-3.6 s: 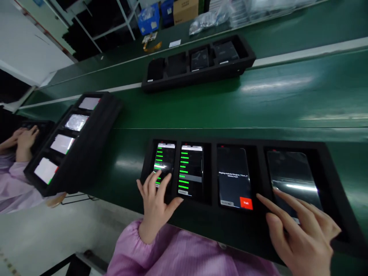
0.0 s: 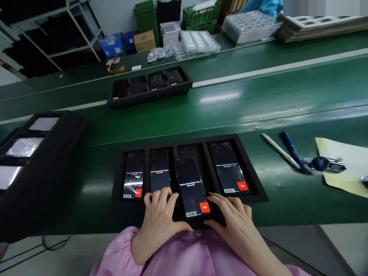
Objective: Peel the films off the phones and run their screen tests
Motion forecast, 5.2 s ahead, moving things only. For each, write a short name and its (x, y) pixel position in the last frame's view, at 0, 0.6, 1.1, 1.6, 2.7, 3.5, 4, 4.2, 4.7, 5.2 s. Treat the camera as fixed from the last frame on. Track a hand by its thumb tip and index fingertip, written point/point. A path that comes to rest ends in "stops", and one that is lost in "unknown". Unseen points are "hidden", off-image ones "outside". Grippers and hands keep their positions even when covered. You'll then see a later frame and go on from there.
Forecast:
black smartphone: (192, 186) (192, 170) stops
left hand: (193, 228)/(177, 198) (187, 195)/(177, 175) (188, 194)/(175, 175) (150, 208)/(146, 197) (125, 202)/(121, 189) (152, 170)/(152, 164) (132, 170)/(129, 161) (132, 171)/(130, 161) (132, 170)/(131, 163) (147, 171)/(146, 162)
right hand: (209, 211)/(208, 199) (231, 193)/(230, 185) (239, 194)/(228, 186) (203, 199)/(198, 190) (236, 174)/(232, 169) (193, 163)/(193, 160) (216, 158)/(215, 155) (218, 161)/(212, 154) (189, 163)/(187, 157) (185, 160)/(184, 158)

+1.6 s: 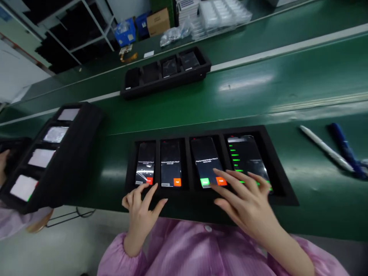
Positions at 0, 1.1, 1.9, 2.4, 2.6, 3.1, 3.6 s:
left hand: (161, 195)/(156, 185) (137, 188)/(134, 176) (163, 160)/(163, 155) (144, 159)/(141, 150) (143, 159)/(142, 151) (144, 159)/(143, 152) (158, 161)/(158, 152)
right hand: (215, 194)/(211, 184) (258, 170)/(254, 164) (206, 156)/(207, 152) (235, 151)/(234, 148) (236, 155)/(229, 146) (202, 155)/(200, 149) (198, 152)/(196, 149)

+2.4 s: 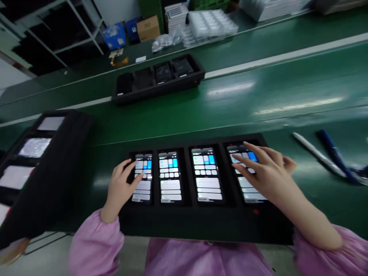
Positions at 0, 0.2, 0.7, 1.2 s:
left hand: (140, 173)/(137, 162) (140, 173)/(137, 163) (140, 173)/(138, 164) (156, 173)/(155, 163)
right hand: (236, 162)/(234, 158) (238, 166)/(230, 156) (204, 167)/(201, 160) (198, 164)/(196, 160)

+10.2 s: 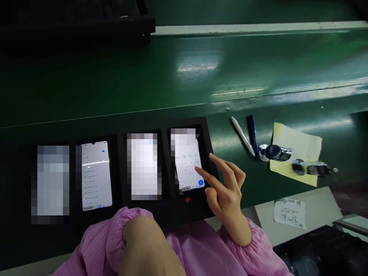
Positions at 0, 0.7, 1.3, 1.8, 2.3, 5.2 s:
black four-slot phone tray: (119, 175) (119, 175) (119, 175) (119, 175) (132, 152) outside
black smartphone: (144, 166) (144, 166) (144, 166) (144, 166) (154, 146) hidden
metal tally counter: (316, 169) (316, 169) (316, 169) (316, 169) (316, 169) (135, 185)
right hand: (205, 185)/(195, 167) (208, 195)/(194, 180) (205, 163)/(194, 150) (197, 170)/(186, 160) (231, 158)/(221, 150) outside/(38, 254)

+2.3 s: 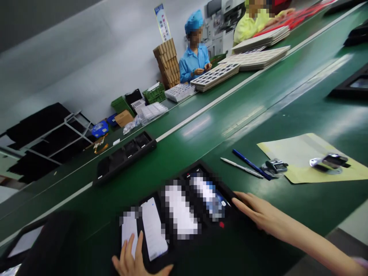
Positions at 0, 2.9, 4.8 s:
black four-slot phone tray: (167, 219) (202, 139) (202, 139)
black smartphone: (181, 209) hidden (209, 131)
metal tally counter: (332, 161) (176, 245) (322, 171)
right hand: (233, 193)/(230, 190) outside (309, 170)/(311, 162)

